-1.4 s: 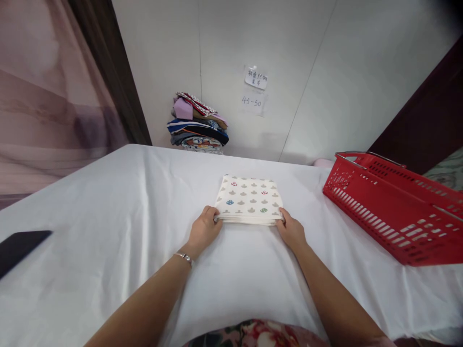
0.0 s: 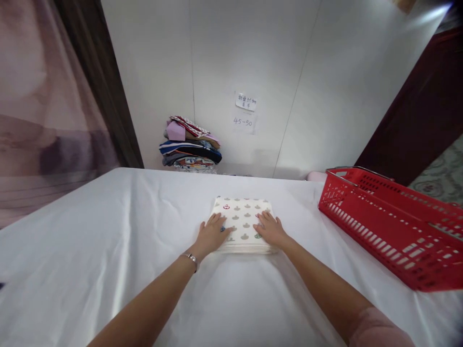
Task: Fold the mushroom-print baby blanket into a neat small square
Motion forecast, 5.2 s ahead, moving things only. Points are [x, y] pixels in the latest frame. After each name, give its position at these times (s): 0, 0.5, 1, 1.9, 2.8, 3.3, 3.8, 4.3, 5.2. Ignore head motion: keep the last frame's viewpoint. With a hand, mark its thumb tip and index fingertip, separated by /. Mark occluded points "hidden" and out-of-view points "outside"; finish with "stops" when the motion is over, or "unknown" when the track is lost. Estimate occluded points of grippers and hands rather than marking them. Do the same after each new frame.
left hand: [231, 226]/[228, 218] [229, 209]/[226, 200] [220, 211]/[214, 207] [226, 241]/[225, 229] [232, 256]/[233, 256] stops
right hand: [255, 223]/[257, 214] [252, 208]/[255, 201] [263, 221]/[267, 212] [258, 238]/[253, 229] [251, 250]/[245, 249] [252, 252]/[248, 255] [253, 253]/[245, 253] [252, 251]/[246, 252] [253, 256]/[246, 253]

